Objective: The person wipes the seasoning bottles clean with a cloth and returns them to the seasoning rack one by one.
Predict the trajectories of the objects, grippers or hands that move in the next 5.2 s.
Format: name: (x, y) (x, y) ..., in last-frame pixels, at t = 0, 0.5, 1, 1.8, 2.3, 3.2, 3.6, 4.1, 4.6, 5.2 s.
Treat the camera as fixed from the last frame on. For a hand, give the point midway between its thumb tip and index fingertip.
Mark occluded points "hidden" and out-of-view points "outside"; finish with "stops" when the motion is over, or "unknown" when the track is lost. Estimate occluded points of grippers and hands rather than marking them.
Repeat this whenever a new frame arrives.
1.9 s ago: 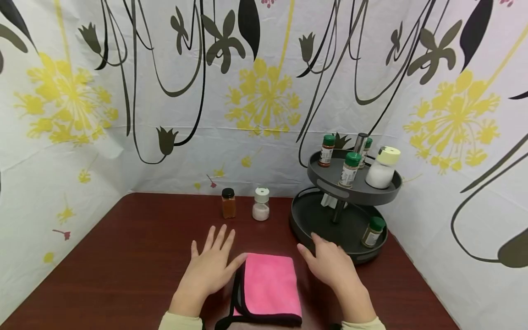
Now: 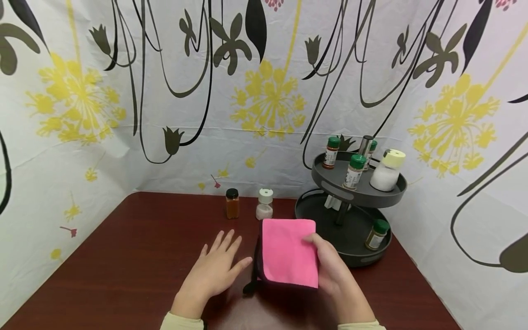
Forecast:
pink cloth with black trim: (288, 253) (299, 243) (314, 243) (317, 247) (321, 248) (314, 244) (308, 244) (303, 241) (282, 231) (261, 209)
white shaker with pale green lid: (265, 204) (265, 204) (265, 204) (266, 204) (266, 205) (265, 197) (258, 217) (247, 236) (254, 231) hidden
left hand: (251, 248) (255, 239) (263, 225) (270, 198) (271, 197) (270, 188) (265, 208) (255, 225) (266, 225) (271, 237)
right hand: (303, 237) (311, 235) (331, 229) (332, 237) (337, 238) (329, 233) (323, 233) (316, 227) (285, 218) (258, 210)

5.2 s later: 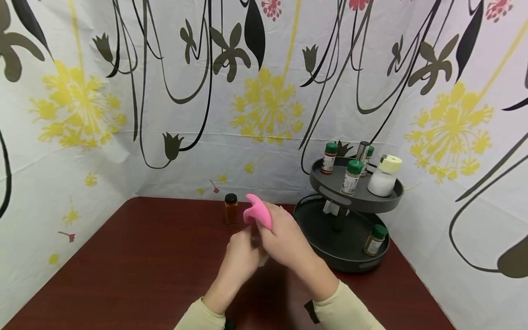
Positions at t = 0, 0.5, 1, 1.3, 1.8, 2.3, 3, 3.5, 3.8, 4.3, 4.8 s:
pink cloth with black trim: (259, 213) (261, 227) (277, 240) (262, 228) (268, 239) (270, 237) (267, 233) (258, 227) (258, 229) (261, 228) (267, 236)
white shaker with pale green lid: hidden hidden (255, 236) (254, 238) (251, 240) (257, 250) (255, 246) (252, 248) (250, 250) (253, 249) (255, 248)
right hand: (256, 214) (259, 230) (271, 229) (262, 232) (268, 236) (261, 228) (258, 220) (257, 233) (252, 224) (263, 232) (260, 224)

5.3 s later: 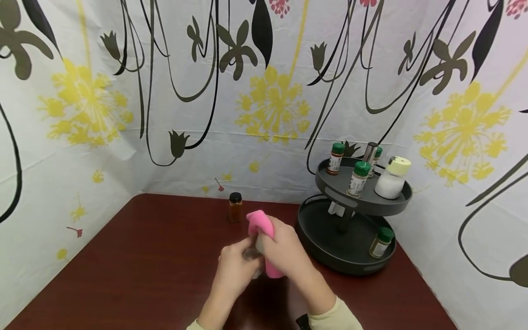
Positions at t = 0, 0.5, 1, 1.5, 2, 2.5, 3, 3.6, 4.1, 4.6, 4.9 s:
pink cloth with black trim: (265, 231) (265, 231) (268, 234) (262, 230) (258, 228) (272, 238) (271, 248) (273, 251) (274, 249) (276, 242) (274, 241)
white shaker with pale green lid: (256, 250) (256, 248) (257, 246) (255, 250) (257, 247) (259, 244) (257, 239) (260, 240) stops
left hand: (267, 247) (258, 255) (268, 240) (267, 245) (258, 250) (268, 238) (263, 231) stops
right hand: (261, 228) (263, 235) (259, 220) (259, 225) (258, 227) (271, 221) (274, 233) (276, 228) (281, 229) (282, 221) (279, 220)

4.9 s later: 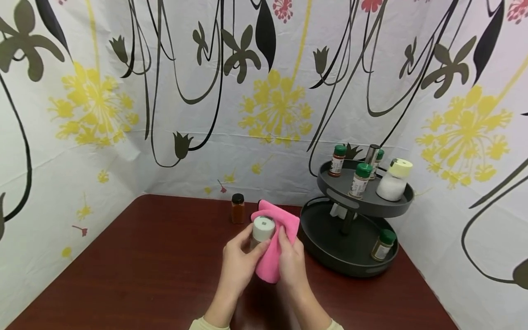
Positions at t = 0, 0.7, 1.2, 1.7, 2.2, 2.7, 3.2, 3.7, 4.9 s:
pink cloth with black trim: (276, 240) (280, 235) (283, 246) (283, 252) (286, 240) (285, 238) (286, 253) (281, 238) (288, 234)
white shaker with pale green lid: (262, 237) (266, 238) (270, 240) (269, 237) (271, 238) (270, 239) (273, 237) (267, 236) (273, 240)
left hand: (268, 229) (274, 231) (277, 234) (274, 229) (279, 231) (277, 232) (279, 229) (274, 228) (281, 232)
right hand: (281, 220) (286, 218) (290, 226) (289, 233) (292, 223) (291, 220) (294, 232) (286, 222) (293, 218)

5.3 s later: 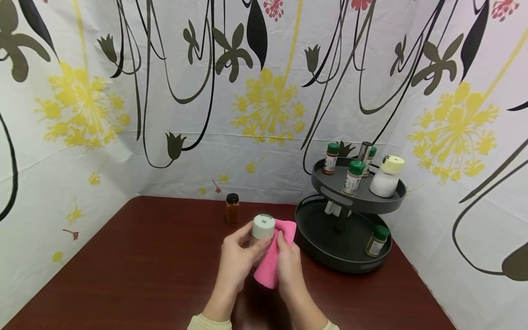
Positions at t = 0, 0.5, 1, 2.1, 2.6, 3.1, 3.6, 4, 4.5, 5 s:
pink cloth with black trim: (275, 252) (279, 232) (277, 248) (279, 240) (280, 231) (276, 254) (277, 239) (280, 227) (275, 253) (288, 224)
left hand: (268, 228) (271, 229) (270, 230) (272, 228) (275, 227) (270, 223) (269, 224) (274, 225) (261, 219) (272, 223)
right hand: (281, 228) (284, 217) (281, 223) (284, 223) (283, 212) (283, 230) (280, 222) (281, 211) (280, 229) (292, 209)

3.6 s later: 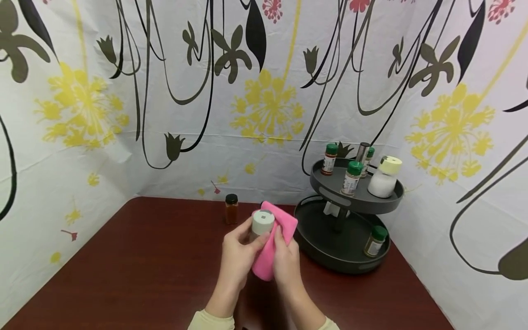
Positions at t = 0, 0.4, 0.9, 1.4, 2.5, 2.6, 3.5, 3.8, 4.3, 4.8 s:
pink cloth with black trim: (276, 239) (279, 227) (274, 253) (287, 224) (273, 250) (273, 254) (278, 240) (278, 230) (282, 227) (275, 253)
right hand: (279, 222) (280, 211) (279, 230) (290, 209) (278, 231) (279, 231) (284, 219) (284, 216) (288, 211) (282, 229)

